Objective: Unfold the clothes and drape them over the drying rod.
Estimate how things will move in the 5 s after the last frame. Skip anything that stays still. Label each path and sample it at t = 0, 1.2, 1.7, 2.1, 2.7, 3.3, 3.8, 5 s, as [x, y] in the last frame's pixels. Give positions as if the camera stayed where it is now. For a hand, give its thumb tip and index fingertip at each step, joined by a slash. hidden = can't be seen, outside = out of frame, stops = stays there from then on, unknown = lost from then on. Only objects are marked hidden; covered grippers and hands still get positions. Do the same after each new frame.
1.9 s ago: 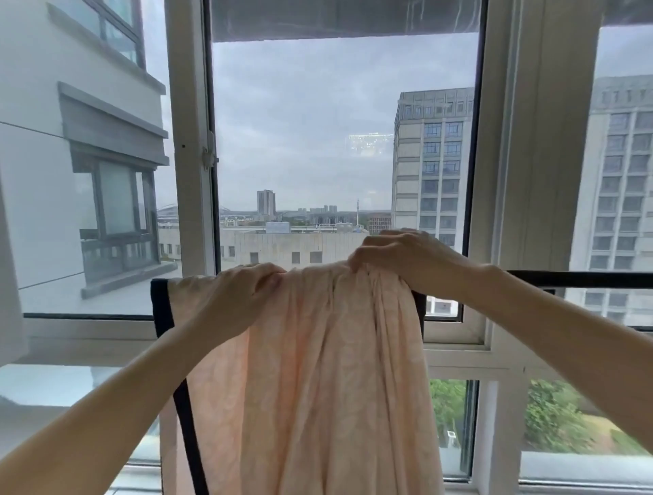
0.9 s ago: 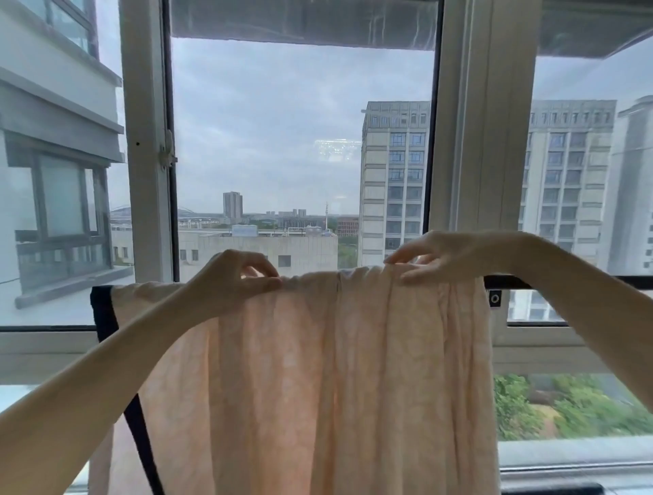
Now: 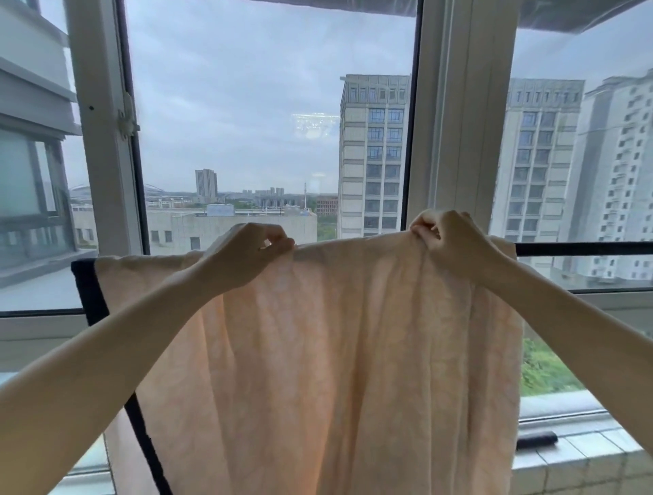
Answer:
peach patterned sheet with navy trim: [316, 367] [304, 366] [346, 351] [382, 357] [428, 358] [453, 352] [452, 354] [505, 350]
left hand: [291, 241]/[288, 251] [302, 242]/[299, 244] [397, 246]/[393, 241] [389, 231]/[370, 257] [383, 229]/[371, 254] [460, 245]/[457, 245] [457, 226]/[461, 235] [494, 224]/[499, 228]
right hand: [414, 228]/[408, 233] [401, 227]/[400, 230] [433, 241]/[435, 241] [463, 257]/[455, 235] [532, 254]/[515, 238] [544, 253]/[528, 239] [522, 233]/[516, 241] [593, 240]/[582, 241]

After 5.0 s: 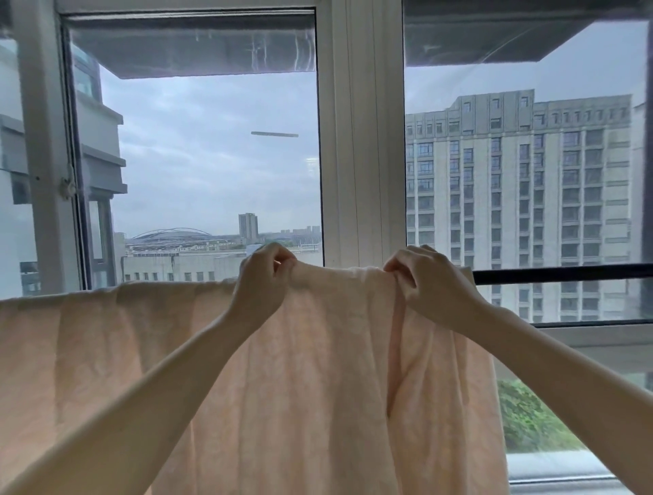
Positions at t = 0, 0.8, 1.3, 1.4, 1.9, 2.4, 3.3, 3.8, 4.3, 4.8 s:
peach patterned sheet with navy trim: [281, 388] [257, 394] [265, 392] [275, 392] [262, 414] [201, 411] [101, 435] [108, 473] [113, 435] [128, 426]
left hand: [290, 259]/[295, 263] [218, 282]/[222, 276] [244, 249]/[247, 254] [259, 259]/[262, 264] [156, 317]/[163, 302] [6, 360]/outside outside outside outside outside
right hand: [395, 271]/[385, 273] [299, 281]/[297, 264] [305, 247]/[312, 251] [323, 255]/[327, 259] [207, 290]/[209, 272] [143, 280]/[141, 283] [71, 267]/[83, 271] outside outside outside

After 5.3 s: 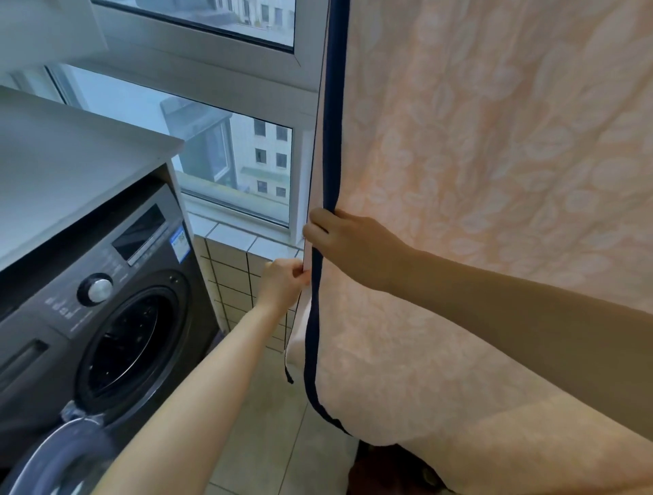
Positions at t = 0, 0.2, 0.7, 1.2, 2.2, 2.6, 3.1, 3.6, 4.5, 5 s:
peach patterned sheet with navy trim: [490, 230] [490, 227] [501, 220] [555, 221] outside outside outside outside outside outside
left hand: [308, 270]/[303, 285] [308, 293]/[306, 303] [314, 304]/[315, 308] [312, 210]/[313, 194] outside outside outside outside outside outside
right hand: [343, 239]/[319, 239] [340, 216]/[321, 218] [345, 210]/[326, 218] [371, 201]/[343, 178] outside outside outside outside unknown

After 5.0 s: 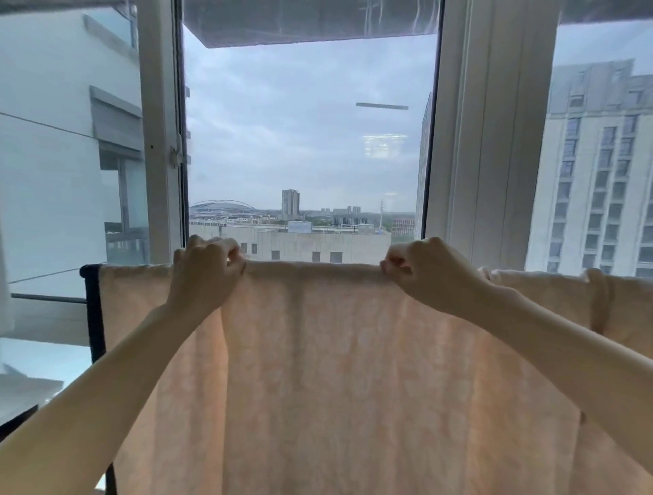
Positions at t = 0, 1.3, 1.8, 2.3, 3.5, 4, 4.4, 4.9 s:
peach patterned sheet with navy trim: [362, 380] [388, 376] [390, 381] [387, 379] [388, 386] [383, 382] [386, 385] [394, 386]
left hand: [237, 249]/[238, 258] [362, 246]/[363, 254] [468, 268]/[468, 264] [373, 256]/[380, 260] [423, 263]/[413, 264] [375, 261]/[369, 267] [373, 258]/[380, 247] [447, 257]/[443, 267]
right hand: [383, 258]/[396, 275] [513, 269]/[509, 280] [478, 247]/[476, 247] [510, 274]/[496, 274] [443, 241]/[445, 239] [478, 264]/[474, 270] [521, 286]/[506, 285] [539, 268]/[537, 277]

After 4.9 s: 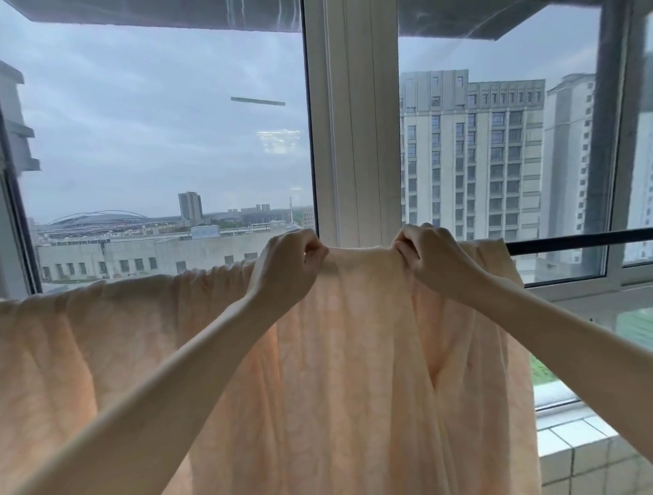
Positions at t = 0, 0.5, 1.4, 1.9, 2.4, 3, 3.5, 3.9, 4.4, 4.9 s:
peach patterned sheet with navy trim: [291, 378] [340, 360] [429, 367] [415, 364] [433, 364] [418, 366] [429, 365] [434, 361] [455, 351] [467, 353]
left hand: [323, 246]/[321, 256] [322, 230]/[327, 238] [439, 246]/[427, 253] [421, 233]/[423, 245] [475, 225]/[479, 228] [435, 235]/[436, 244] [491, 241]/[478, 240] [448, 227]/[451, 245] [459, 224]/[457, 238] [525, 245]/[511, 238]
right hand: [398, 245]/[398, 252] [465, 227]/[463, 237] [475, 248]/[465, 236] [485, 225]/[480, 227] [514, 228]/[510, 233] [490, 223]/[490, 226] [523, 241]/[510, 240] [516, 248]/[516, 243] [575, 224]/[573, 229] [536, 245]/[534, 240]

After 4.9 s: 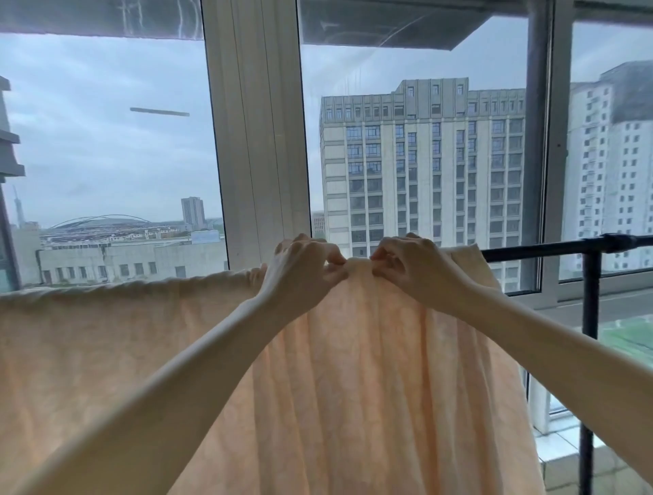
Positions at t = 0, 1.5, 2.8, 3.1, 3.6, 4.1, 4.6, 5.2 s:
peach patterned sheet with navy trim: [276, 388] [329, 371] [402, 382] [403, 381] [424, 361] [429, 340] [414, 345] [418, 353]
left hand: [353, 268]/[345, 261] [394, 243]/[386, 260] [438, 245]/[436, 251] [413, 232]/[419, 240] [446, 239]/[442, 249] [419, 248]/[420, 260] [405, 256]/[414, 259] [416, 249]/[419, 255]
right hand: [372, 268]/[374, 262] [435, 256]/[431, 258] [490, 247]/[492, 249] [510, 225]/[516, 231] [509, 244]/[500, 238] [470, 251]/[465, 250] [509, 224]/[507, 229] [462, 249]/[457, 253]

